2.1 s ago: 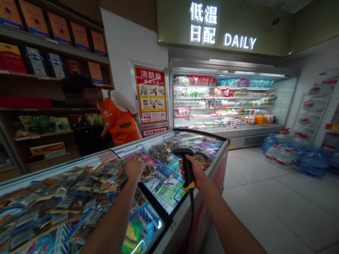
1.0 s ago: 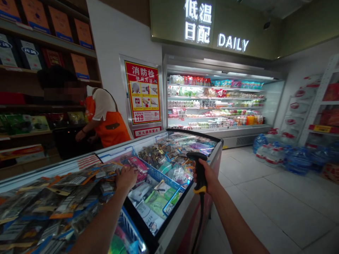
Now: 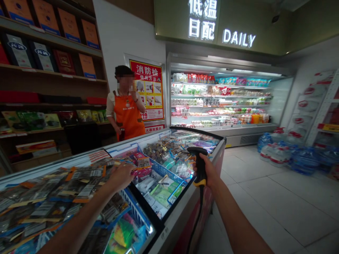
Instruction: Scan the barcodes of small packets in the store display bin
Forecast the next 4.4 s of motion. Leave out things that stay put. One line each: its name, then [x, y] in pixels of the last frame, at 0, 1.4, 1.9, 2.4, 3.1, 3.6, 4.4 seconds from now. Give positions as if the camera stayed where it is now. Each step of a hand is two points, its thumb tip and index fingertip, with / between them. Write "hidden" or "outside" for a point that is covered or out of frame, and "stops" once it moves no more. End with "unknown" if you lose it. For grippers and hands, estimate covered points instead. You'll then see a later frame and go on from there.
black and yellow barcode scanner: [200, 165] [211, 164] [191, 170] [183, 168] [183, 166] [191, 165] [200, 163]
small clear snack packet: hidden hidden [163, 157] [161, 161] [151, 160] hidden hidden
right hand: [199, 154]/[196, 160] [211, 154]/[208, 159] [191, 158]/[186, 163] [182, 154]/[178, 161] [182, 153]/[177, 159] [190, 154]/[186, 159] [199, 153]/[196, 158]

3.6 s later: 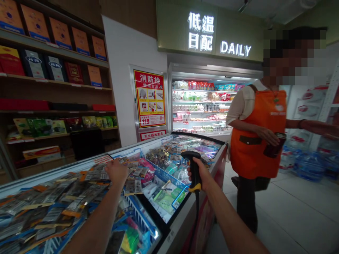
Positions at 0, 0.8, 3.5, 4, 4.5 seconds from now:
black and yellow barcode scanner: [194, 169] [203, 168] [184, 175] [181, 176] [178, 178]
right hand: [193, 158]/[189, 164] [202, 158]/[198, 163] [182, 161]/[177, 168] [179, 162]/[175, 170] [176, 163]/[173, 171]

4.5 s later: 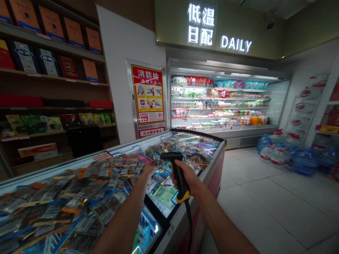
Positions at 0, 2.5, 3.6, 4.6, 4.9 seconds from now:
black and yellow barcode scanner: [178, 174] [187, 173] [214, 168] [193, 171] [188, 172]
small clear snack packet: [158, 165] [123, 157] hidden hidden hidden
small clear snack packet: hidden hidden [185, 161] [163, 161] [162, 160]
left hand: [158, 167]/[159, 162] [123, 160]/[125, 160] [184, 163]/[186, 165] [165, 166]/[162, 163] [164, 166]/[159, 163]
right hand: [176, 160]/[172, 168] [183, 162]/[181, 168] [211, 156]/[208, 161] [193, 158]/[187, 164] [188, 158]/[183, 165]

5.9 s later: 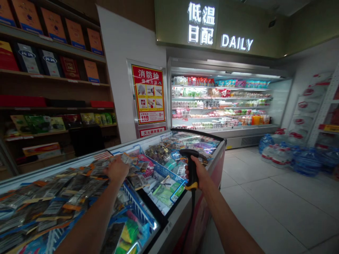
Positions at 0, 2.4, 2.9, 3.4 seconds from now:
black and yellow barcode scanner: [192, 168] [188, 170] [182, 173] [180, 171]
small clear snack packet: hidden [157, 155] [142, 155] [124, 155]
right hand: [191, 156]/[188, 162] [187, 158]/[183, 164] [180, 161]/[177, 168] [178, 158]/[175, 164]

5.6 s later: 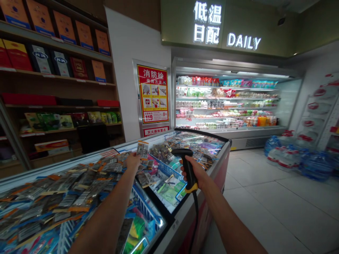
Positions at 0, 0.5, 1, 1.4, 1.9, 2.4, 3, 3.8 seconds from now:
black and yellow barcode scanner: [188, 169] [205, 164] [239, 162] [230, 162] [209, 163] [201, 168] [196, 169] [188, 167]
small blue-edged snack packet: hidden hidden hidden [200, 158] [185, 164] [179, 163] [167, 158] hidden
right hand: [186, 156]/[182, 162] [203, 153]/[200, 158] [235, 152]/[230, 154] [228, 152]/[223, 155] [207, 153]/[203, 157] [200, 157]/[195, 161] [194, 156]/[190, 162] [187, 156]/[183, 162]

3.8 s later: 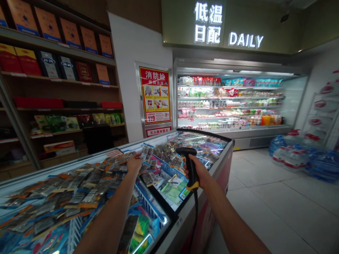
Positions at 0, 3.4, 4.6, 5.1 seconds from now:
black and yellow barcode scanner: [191, 167] [194, 168] [204, 169] [194, 169]
small clear snack packet: hidden hidden [174, 159] [167, 158]
right hand: [189, 155]/[186, 161] [192, 156]/[188, 161] [203, 158]/[198, 163] [193, 156]/[189, 162]

